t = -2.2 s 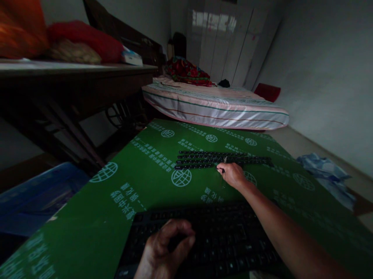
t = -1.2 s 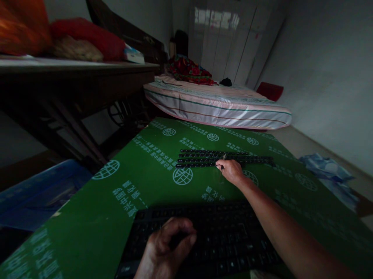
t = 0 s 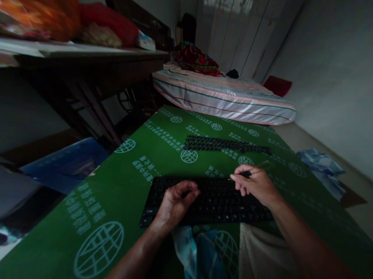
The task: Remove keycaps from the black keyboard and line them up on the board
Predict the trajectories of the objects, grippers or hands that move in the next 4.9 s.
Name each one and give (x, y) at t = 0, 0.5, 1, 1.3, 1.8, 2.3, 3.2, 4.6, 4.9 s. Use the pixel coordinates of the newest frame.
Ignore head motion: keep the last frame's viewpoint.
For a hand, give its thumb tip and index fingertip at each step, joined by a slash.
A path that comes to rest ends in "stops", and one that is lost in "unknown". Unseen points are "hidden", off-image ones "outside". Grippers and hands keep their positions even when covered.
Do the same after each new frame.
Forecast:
wire keycap puller: (246, 174) (226, 187) (217, 192) (218, 195) (217, 196) (220, 197) (225, 198) (220, 203) (218, 203)
left hand: (198, 192)/(198, 192) (198, 192)/(199, 190) (199, 194)/(200, 193) (199, 196)/(201, 193) (206, 206)/(212, 199) (206, 206)/(211, 200) (207, 201)/(210, 200) (203, 196)/(205, 191) (202, 196)/(203, 189)
right hand: (231, 176)/(235, 178) (211, 188)/(214, 197) (206, 194)/(211, 201) (206, 197)/(210, 203) (210, 197)/(210, 196) (212, 197)/(212, 199) (210, 198)/(208, 201) (209, 199)/(202, 191) (208, 199)/(200, 194)

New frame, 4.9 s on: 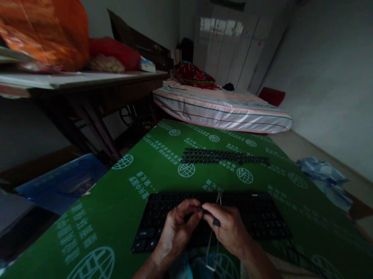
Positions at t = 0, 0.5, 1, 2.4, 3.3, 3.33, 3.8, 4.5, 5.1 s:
wire keycap puller: (216, 222) (216, 219) (230, 174) (226, 164) (226, 164) (226, 164) (226, 164) hidden hidden
black keycap: (202, 209) (202, 209) (223, 171) (220, 162) (220, 162) (220, 162) (220, 162) hidden hidden
left hand: (200, 214)/(200, 206) (201, 215)/(201, 205) (201, 216)/(204, 213) (201, 218)/(205, 215) (202, 218)/(206, 216) (202, 218)/(206, 217) (201, 218)/(205, 214) (207, 213)/(206, 208) (210, 213)/(207, 206)
right hand: (206, 217)/(198, 212) (208, 214)/(201, 212) (225, 175)/(222, 172) (222, 165)/(219, 161) (222, 164)/(219, 160) (222, 164)/(219, 160) (222, 164)/(219, 160) (231, 190)/(230, 179) (226, 209)/(224, 199)

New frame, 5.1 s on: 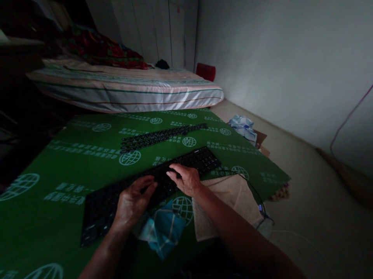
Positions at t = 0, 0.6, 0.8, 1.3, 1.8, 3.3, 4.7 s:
wire keycap puller: hidden hidden hidden hidden (188, 163) (197, 166) (189, 170)
left hand: (156, 184)/(155, 181) (157, 184)/(155, 181) (156, 184)/(154, 181) (155, 188)/(155, 182) (147, 185)/(145, 182) stops
right hand: (168, 175)/(168, 168) (169, 174)/(168, 168) (169, 174)/(168, 168) (173, 174)/(171, 165) (193, 160)/(185, 156) (202, 156)/(190, 155) (177, 173)/(181, 174)

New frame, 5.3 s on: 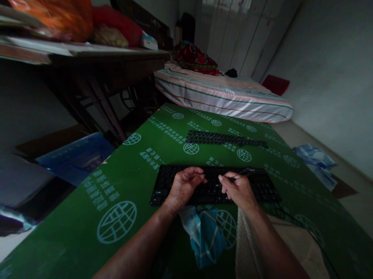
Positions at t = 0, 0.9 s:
wire keycap puller: (231, 179) (223, 179)

